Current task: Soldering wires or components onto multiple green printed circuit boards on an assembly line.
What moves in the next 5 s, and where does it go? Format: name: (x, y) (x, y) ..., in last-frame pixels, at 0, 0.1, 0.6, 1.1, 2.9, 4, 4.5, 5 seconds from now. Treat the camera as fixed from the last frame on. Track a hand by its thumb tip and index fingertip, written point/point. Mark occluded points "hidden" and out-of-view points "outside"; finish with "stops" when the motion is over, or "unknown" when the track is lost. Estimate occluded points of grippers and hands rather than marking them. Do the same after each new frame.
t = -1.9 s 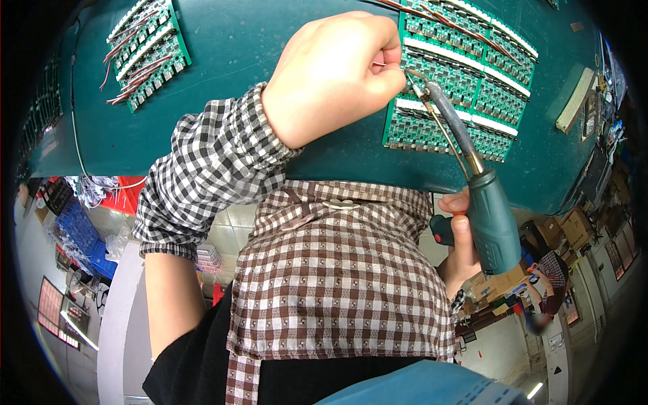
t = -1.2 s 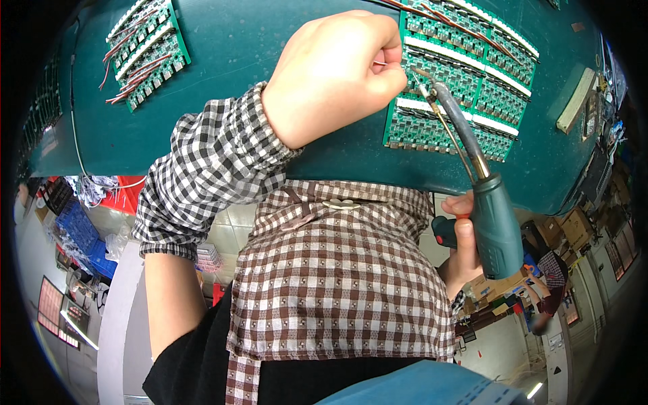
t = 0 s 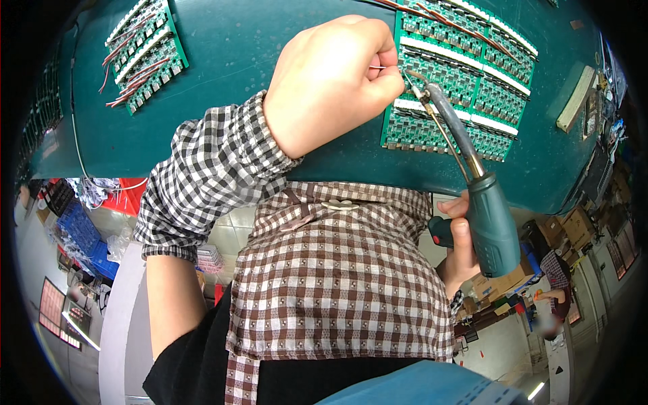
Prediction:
teal soldering gun: (490, 218) (490, 218) (491, 219) (489, 217) (489, 220) (572, 235) (500, 229) (489, 225)
left hand: (385, 68)/(380, 59) (385, 68)/(380, 60) (387, 69)/(380, 60) (387, 70)/(380, 61) (384, 70)/(377, 61) (365, 65)/(356, 57) (380, 71)/(372, 61) (382, 69)/(377, 65)
right hand: (453, 220)/(464, 191) (453, 220)/(465, 190) (453, 221)/(464, 191) (450, 219)/(463, 190) (453, 223)/(464, 195) (579, 220)/(575, 199) (479, 241)/(476, 196) (458, 232)/(455, 207)

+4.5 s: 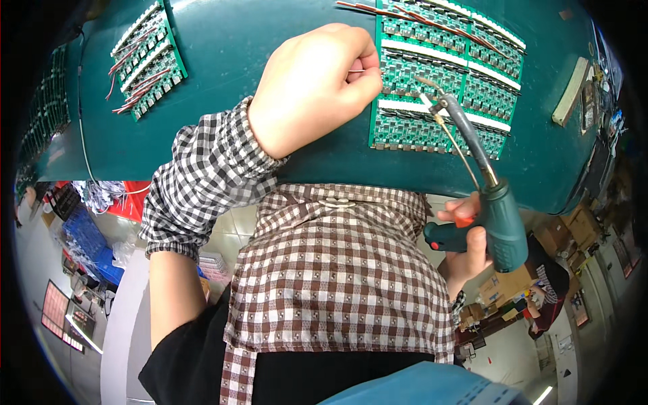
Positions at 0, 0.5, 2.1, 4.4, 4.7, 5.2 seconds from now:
teal soldering gun: (500, 221) (487, 217) (483, 220) (481, 222) (484, 224) (499, 217)
short red and white wire: (357, 71) (367, 72) (371, 72) hidden (372, 76) (370, 74)
right hand: (479, 234)/(474, 190) (457, 224)/(453, 201) (448, 223)/(450, 205) (445, 227)/(449, 203) (448, 230)/(454, 203) (472, 224)/(471, 194)

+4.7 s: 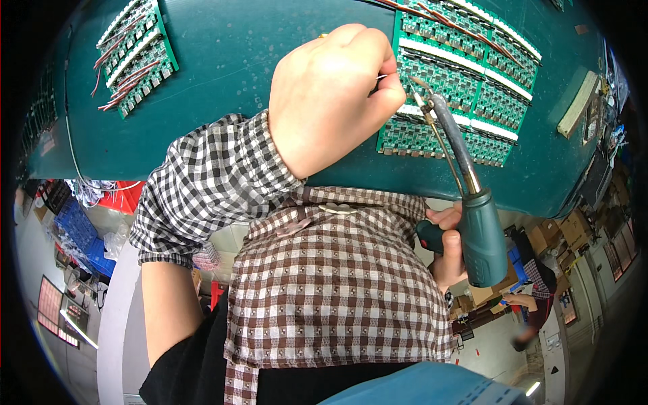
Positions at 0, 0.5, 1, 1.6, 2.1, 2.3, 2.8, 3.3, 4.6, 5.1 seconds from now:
teal soldering gun: (482, 231) (497, 225) (520, 216) (517, 217) (519, 221) (519, 222) (510, 228) (503, 231) (495, 228) (493, 227)
short red and white wire: hidden hidden outside outside (396, 3) (394, 22) (388, 68) (392, 67) stops
left hand: (380, 74)/(378, 67) (383, 77)/(379, 65) outside outside (376, 97)/(395, 85) (366, 90)/(382, 86) (398, 67)/(390, 57) stops
right hand: (447, 236)/(453, 207) (471, 231)/(471, 200) (498, 218)/(500, 182) (501, 219)/(497, 187) (503, 222)/(498, 185) (497, 225)/(498, 191) (490, 231)/(494, 190) (480, 235)/(481, 201) (464, 231)/(463, 208) (461, 230)/(460, 208)

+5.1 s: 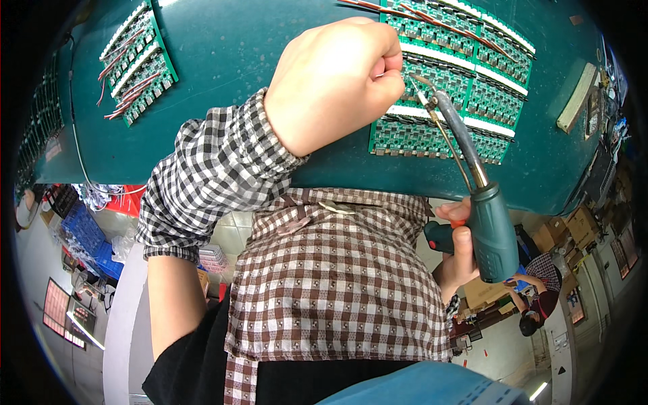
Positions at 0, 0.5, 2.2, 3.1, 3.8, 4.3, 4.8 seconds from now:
teal soldering gun: (491, 227) (488, 226) (491, 227) (492, 236) (488, 206) (487, 233) (484, 237)
short red and white wire: (387, 71) (388, 72) (385, 75) hidden hidden (366, 81) (375, 83)
left hand: (385, 71)/(383, 63) (386, 72)/(385, 62) (390, 72)/(387, 62) (390, 67)/(379, 65) (364, 76)/(348, 76) (378, 82)/(373, 74) (382, 81)/(379, 74)
right hand: (457, 230)/(457, 208) (450, 228)/(454, 206) (455, 228)/(460, 206) (458, 230)/(453, 215) (466, 204)/(470, 186) (459, 236)/(462, 207) (454, 241)/(454, 213)

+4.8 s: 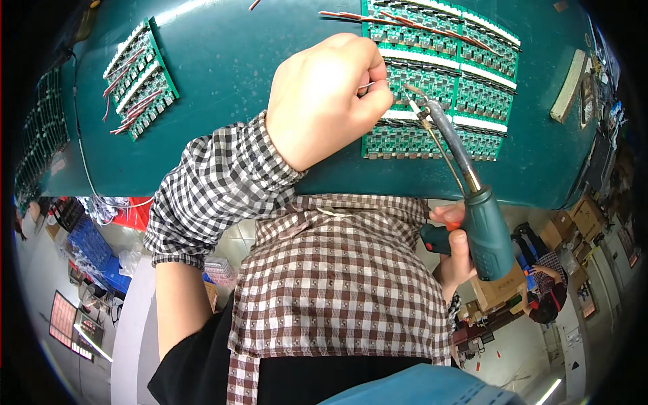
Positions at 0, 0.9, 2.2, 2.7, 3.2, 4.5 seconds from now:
teal soldering gun: (485, 228) (481, 225) (477, 224) (478, 224) (478, 225) (549, 218)
short red and white wire: (368, 85) (365, 85) (368, 85) (367, 85) (364, 85) (348, 82)
left hand: (374, 83)/(371, 76) (373, 82)/(369, 75) (373, 82)/(368, 76) (374, 81)/(369, 76) (371, 81)/(366, 76) (362, 82)/(355, 77)
right hand: (456, 233)/(455, 207) (447, 227)/(451, 205) (444, 224)/(455, 196) (445, 225)/(457, 196) (445, 227)/(450, 205) (551, 222)/(540, 193)

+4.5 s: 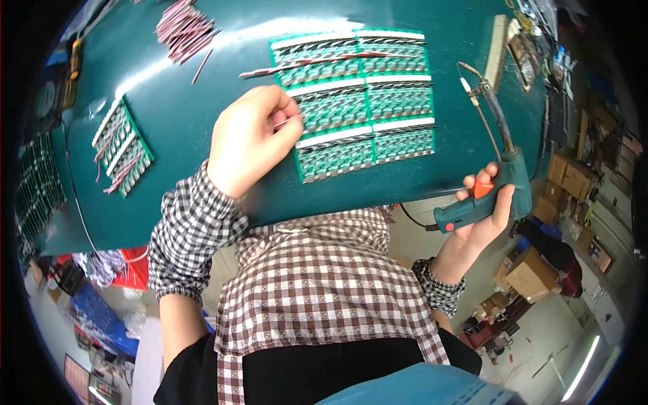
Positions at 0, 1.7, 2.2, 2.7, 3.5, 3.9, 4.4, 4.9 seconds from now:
teal soldering gun: (509, 185) (430, 215) (427, 217) (433, 219) (433, 217) (431, 217) (429, 217) (435, 216)
short red and white wire: (281, 124) (294, 123) stops
right hand: (513, 187)/(492, 165) (386, 231)/(405, 200) (383, 228)/(395, 207) (387, 233)/(409, 201) (385, 234)/(404, 203) (385, 234)/(402, 203) (385, 232)/(401, 205) (397, 227)/(407, 207)

